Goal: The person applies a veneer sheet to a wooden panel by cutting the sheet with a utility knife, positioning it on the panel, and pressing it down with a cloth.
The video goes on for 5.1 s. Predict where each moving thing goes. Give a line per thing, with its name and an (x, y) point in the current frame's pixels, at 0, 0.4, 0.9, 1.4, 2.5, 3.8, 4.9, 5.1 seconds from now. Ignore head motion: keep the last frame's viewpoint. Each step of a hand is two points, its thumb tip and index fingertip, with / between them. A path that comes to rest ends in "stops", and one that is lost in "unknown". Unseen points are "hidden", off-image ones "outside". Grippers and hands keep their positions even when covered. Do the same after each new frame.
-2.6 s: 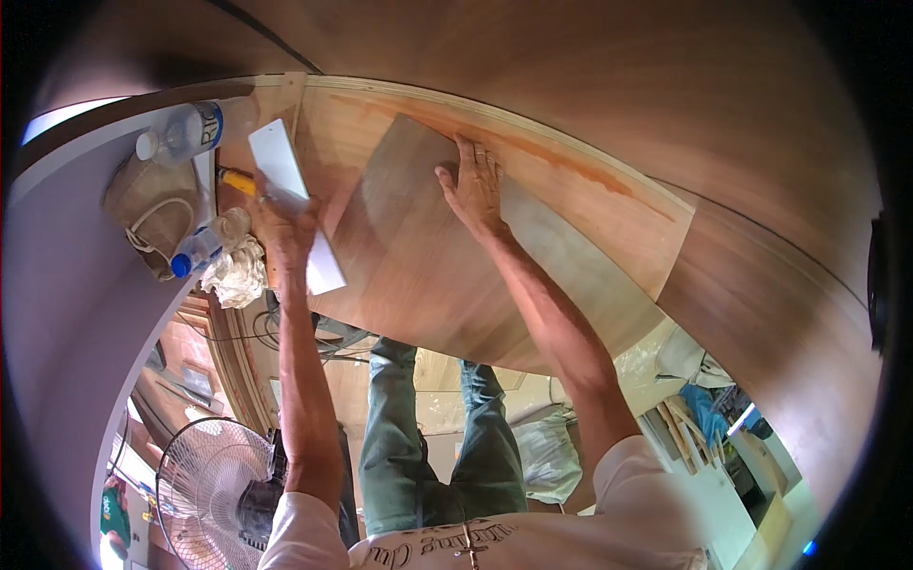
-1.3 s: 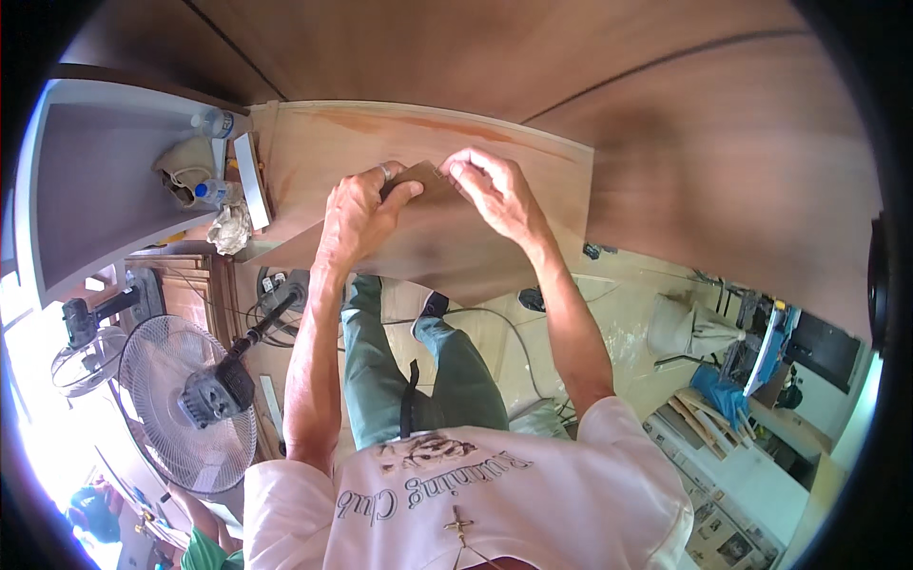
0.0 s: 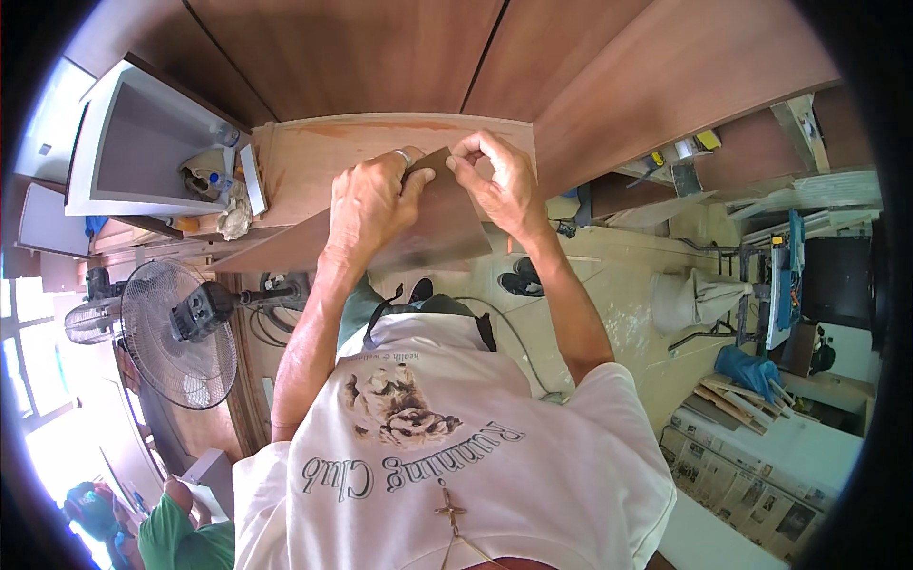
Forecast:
brown wood-grain veneer sheet: (421, 228) (428, 225) (434, 223) (446, 228) (437, 215) (393, 238) (376, 197) (377, 199)
left hand: (429, 177)/(415, 166) (436, 169)/(419, 163) (439, 178)/(426, 165) (451, 192)/(444, 177) (443, 169)/(432, 156) (432, 175)/(417, 166) (266, 140)/(274, 138) (275, 186)/(275, 188)
right hand: (450, 165)/(458, 160) (465, 158)/(470, 153) (465, 163)/(466, 166) (479, 178)/(477, 182) (484, 172)/(478, 158) (504, 197)/(497, 168) (490, 209)/(510, 216) (471, 218)/(490, 222)

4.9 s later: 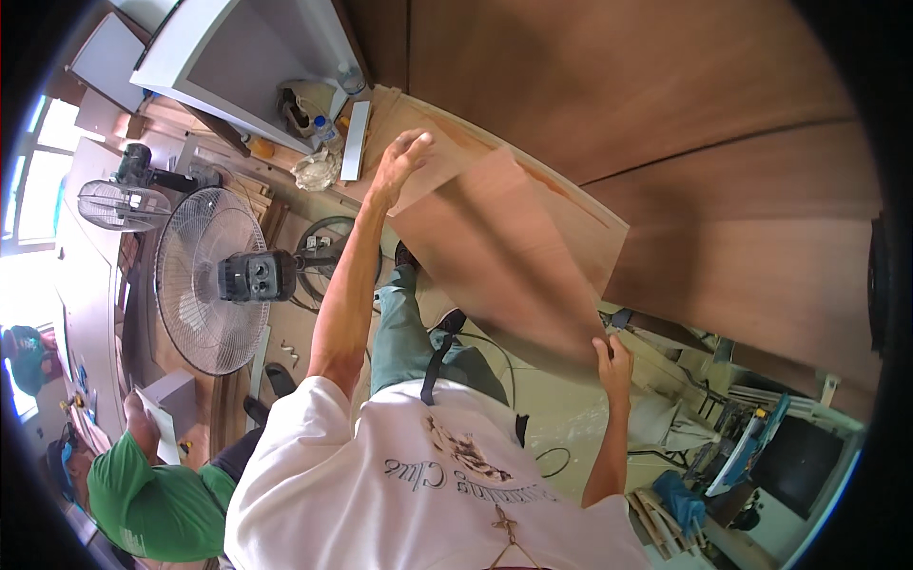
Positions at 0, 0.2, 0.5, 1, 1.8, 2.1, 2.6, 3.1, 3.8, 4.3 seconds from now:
brown wood-grain veneer sheet: (502, 264) (491, 253) (486, 249) (472, 214) (506, 319) (533, 352) (549, 325) (541, 255) (470, 233) (485, 274)
left hand: (425, 143)/(428, 139) (382, 169)/(378, 168) (365, 179)/(348, 160) (359, 171)/(347, 161) (355, 228)/(361, 231) (446, 202)/(451, 190) (425, 255)/(423, 259) (465, 286)/(470, 292) (416, 293)/(421, 298) (407, 285)/(411, 293)
right hand: (599, 339)/(609, 350) (575, 330)/(586, 340) (559, 312)/(569, 322) (551, 270)/(557, 275) (583, 357)/(579, 351) (591, 401)/(591, 400) (595, 403)/(593, 402) (591, 321)/(591, 325) (518, 207)/(524, 201) (529, 376)/(531, 388)

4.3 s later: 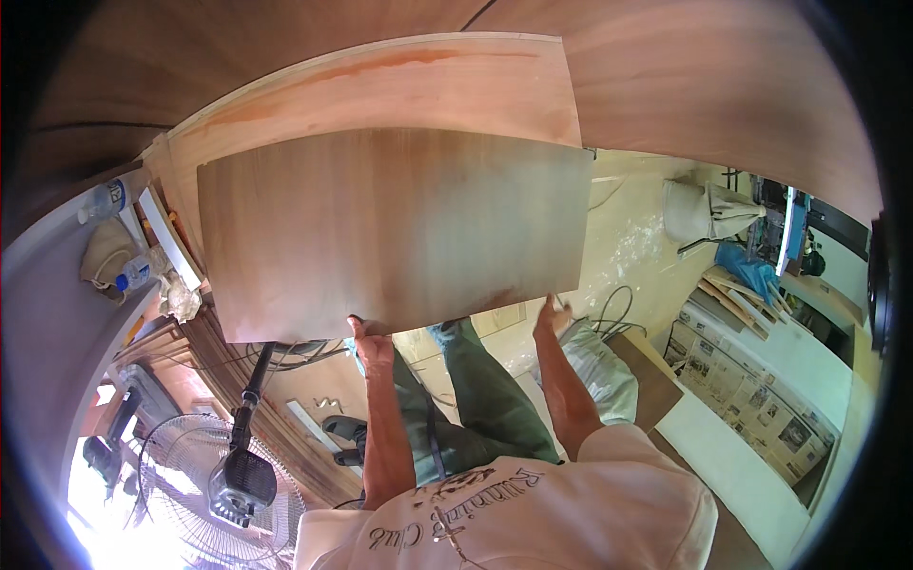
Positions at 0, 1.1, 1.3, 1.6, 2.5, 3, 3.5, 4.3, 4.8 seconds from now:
brown wood-grain veneer sheet: (399, 228) (396, 252) (391, 243) (418, 251) (366, 201) (361, 182) (355, 156) (334, 169) (328, 153)
left hand: (334, 325)/(344, 329) (333, 353)/(339, 350) (329, 350)/(336, 350) (330, 363)/(336, 353) (327, 303)/(331, 299) (314, 293)/(320, 288) (304, 262)/(308, 256) (291, 284)/(288, 287) (288, 266)/(281, 266)
right hand: (528, 289)/(539, 296) (524, 310)/(522, 306) (517, 304)/(515, 299) (535, 323)/(532, 317) (510, 250)/(504, 250) (500, 227)/(495, 228) (495, 198)/(494, 197) (496, 200)/(492, 201) (506, 195)/(505, 200)

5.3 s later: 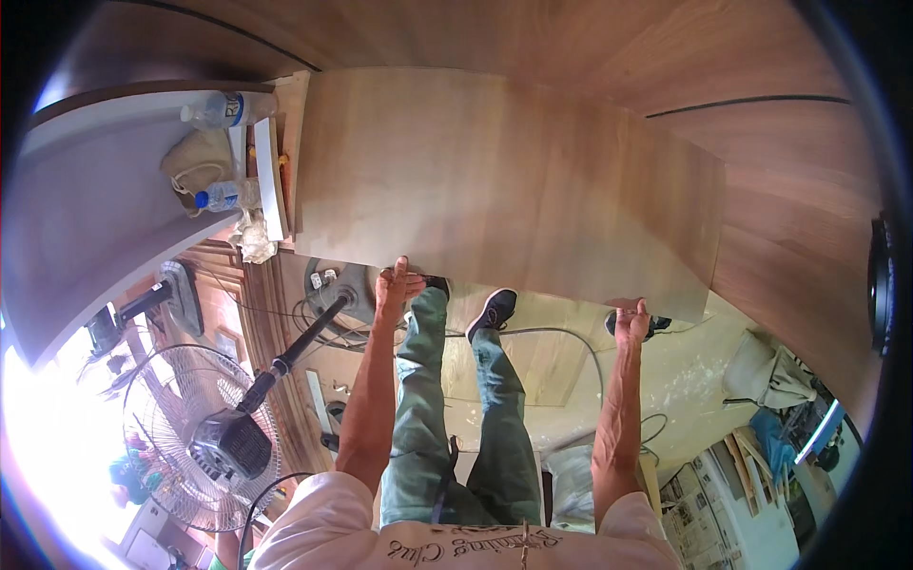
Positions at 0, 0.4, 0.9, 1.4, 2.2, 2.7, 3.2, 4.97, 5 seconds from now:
brown wood-grain veneer sheet: (502, 178) (492, 179) (525, 180) (482, 174) (397, 161) (366, 150) stops
left hand: (402, 259)/(406, 273) (392, 253)/(404, 268) (389, 256)/(401, 271) (400, 253)/(414, 270) (409, 256)/(424, 277) stops
right hand: (645, 300)/(639, 292) (636, 297)/(626, 301) (639, 294)/(628, 299) (643, 291)/(624, 300) (417, 143)/(419, 114) (335, 105)/(332, 77) (335, 108)/(331, 75) (334, 93)/(332, 76) (334, 93)/(331, 75)

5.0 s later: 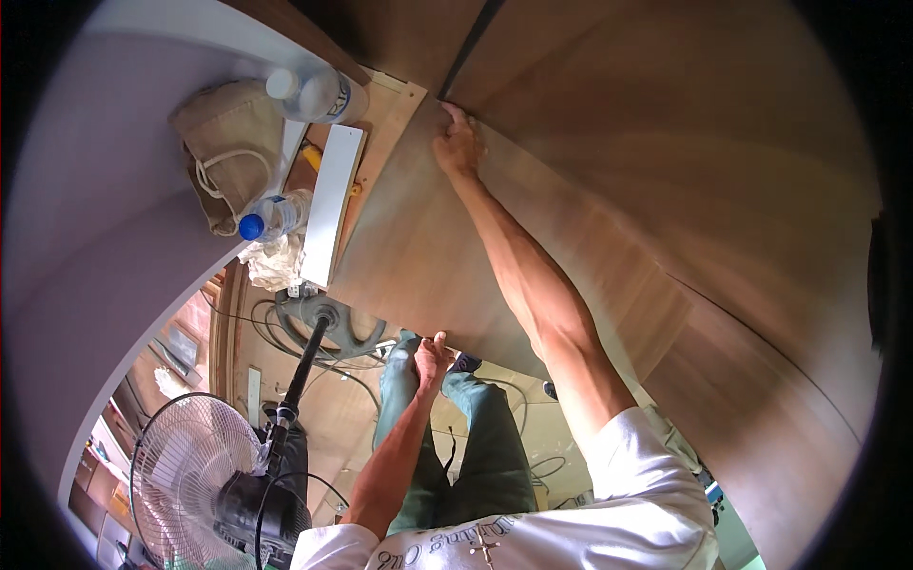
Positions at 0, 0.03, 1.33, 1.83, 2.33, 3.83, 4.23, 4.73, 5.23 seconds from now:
left hand: (441, 331)/(444, 342) (441, 331)/(444, 342) (440, 330)/(442, 344) (433, 320)/(438, 334) (460, 367)/(452, 364) unknown
right hand: (440, 131)/(443, 106) (440, 131)/(443, 106) (451, 177)/(449, 147) (516, 365)/(529, 342) (549, 423)/(565, 410) (555, 430)/(561, 415) (557, 380)/(563, 364) (548, 217)/(556, 195) (547, 221)/(554, 199)

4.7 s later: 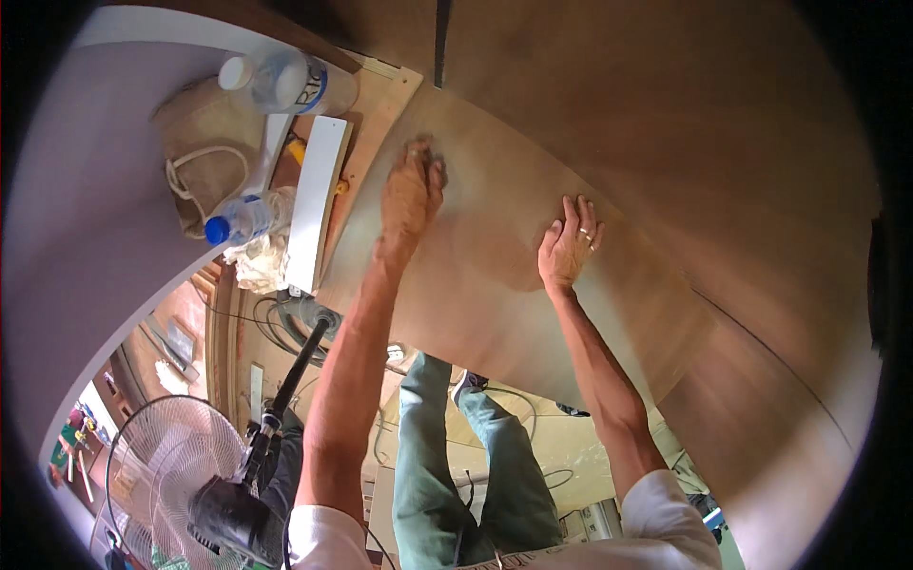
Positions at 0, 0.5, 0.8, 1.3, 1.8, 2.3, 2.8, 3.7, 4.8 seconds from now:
left hand: (425, 167)/(424, 151) (421, 131)/(427, 96) (418, 136)/(425, 94) (422, 135)/(428, 99) (432, 133)/(429, 98) (431, 176)/(437, 147) (442, 411)/(443, 388) (442, 496)/(436, 479) (357, 525)/(344, 509)
right hand: (554, 222)/(564, 197) (553, 227)/(562, 201) (552, 225)/(560, 201) (553, 223)/(561, 199) (554, 221)/(561, 198) (551, 222)/(560, 200) (559, 243)/(571, 218) (581, 416)/(580, 405) (562, 460)/(560, 449)

